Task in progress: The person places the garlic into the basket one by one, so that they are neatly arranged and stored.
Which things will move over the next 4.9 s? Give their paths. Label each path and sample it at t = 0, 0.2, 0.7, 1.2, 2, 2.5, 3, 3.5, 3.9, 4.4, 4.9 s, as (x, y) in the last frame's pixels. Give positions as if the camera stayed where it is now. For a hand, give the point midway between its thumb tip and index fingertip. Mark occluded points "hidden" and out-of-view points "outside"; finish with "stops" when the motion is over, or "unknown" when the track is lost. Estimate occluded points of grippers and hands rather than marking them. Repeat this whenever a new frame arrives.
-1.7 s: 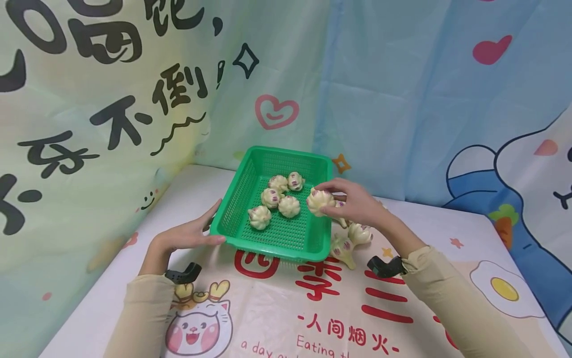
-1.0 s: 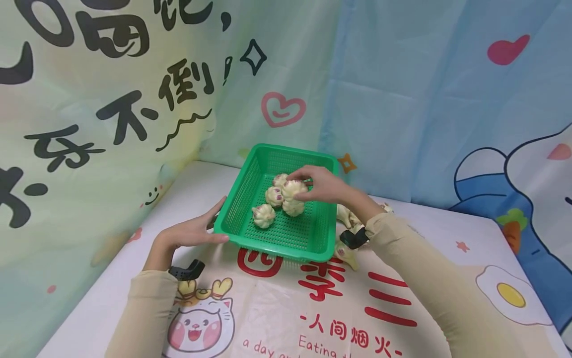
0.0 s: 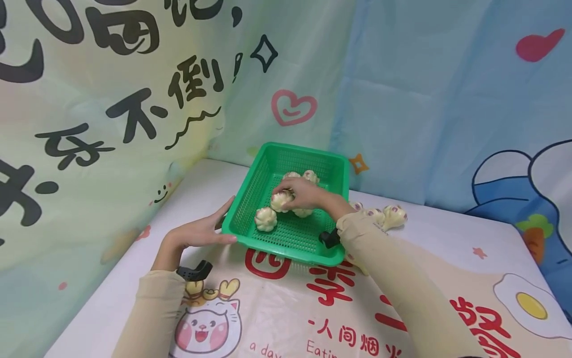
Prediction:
white garlic bulb with purple streaks: (282, 201) (279, 204) (279, 212) stops
right hand: (284, 200) (282, 205) (281, 212) (281, 209) (320, 198) (381, 206) (408, 213) (403, 209) (399, 211) stops

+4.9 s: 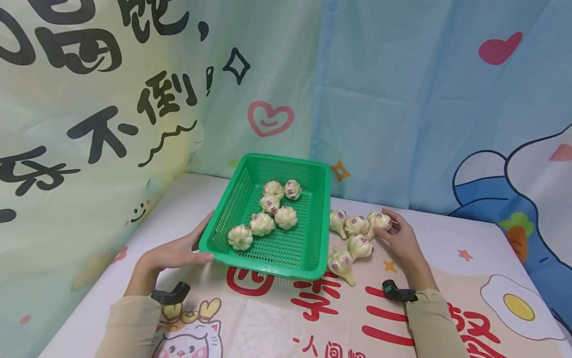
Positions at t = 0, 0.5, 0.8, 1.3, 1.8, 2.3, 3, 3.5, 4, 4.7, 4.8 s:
white garlic bulb with purple streaks: (380, 222) (380, 222) (382, 221) (385, 219) (384, 215) (382, 211) (369, 209) (365, 210) (357, 213) (343, 218) (341, 218)
right hand: (383, 217) (384, 216) (386, 214) (390, 213) (389, 210) (387, 206) (376, 204) (372, 205) (363, 207) (351, 212) (349, 213)

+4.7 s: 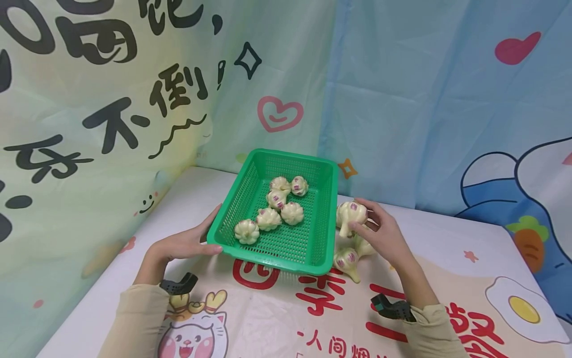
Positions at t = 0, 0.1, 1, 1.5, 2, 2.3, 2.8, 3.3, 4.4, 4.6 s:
white garlic bulb with purple streaks: (352, 215) (350, 215) (337, 216) (318, 211) (298, 209) (291, 206) (280, 201) (278, 205) (279, 213) (279, 213)
right hand: (358, 210) (356, 211) (343, 212) (321, 207) (300, 205) (293, 202) (283, 200) (281, 204) (281, 212) (281, 213)

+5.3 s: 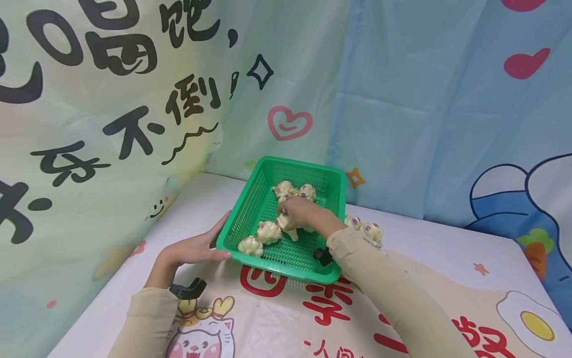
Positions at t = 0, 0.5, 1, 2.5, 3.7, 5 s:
white garlic bulb with purple streaks: hidden hidden (373, 253) (372, 252) (373, 251) (386, 242)
right hand: (288, 219) (294, 207) (336, 204) (377, 245) (375, 248) (391, 239)

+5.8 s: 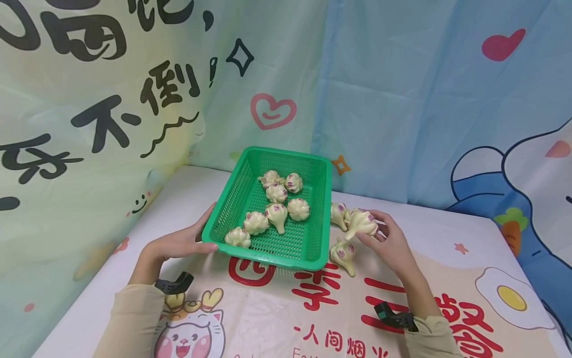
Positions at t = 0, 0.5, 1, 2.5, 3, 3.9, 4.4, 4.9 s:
white garlic bulb with purple streaks: (362, 224) (355, 224) (346, 224) (279, 192) (263, 185) (253, 197) (253, 203) (252, 206)
right hand: (367, 219) (360, 220) (351, 220) (286, 189) (270, 183) (261, 194) (260, 200) (260, 193)

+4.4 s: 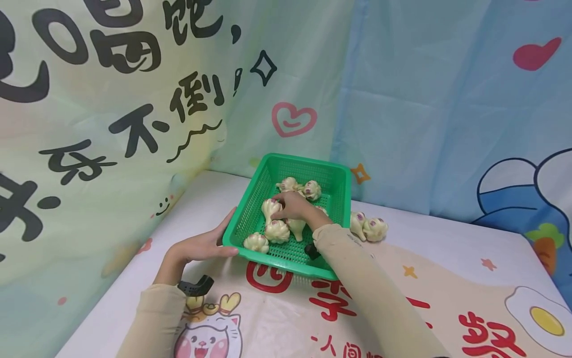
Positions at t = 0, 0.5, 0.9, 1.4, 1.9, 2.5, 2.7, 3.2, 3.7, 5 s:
white garlic bulb with purple streaks: (361, 264) (361, 264) (361, 264) (361, 264) (361, 264) (362, 262) (362, 263) (362, 262) (365, 262) (347, 224)
right hand: (278, 206) (278, 199) (295, 185) (347, 200) (366, 242) (365, 257) (365, 258) (365, 258) (368, 257) (351, 221)

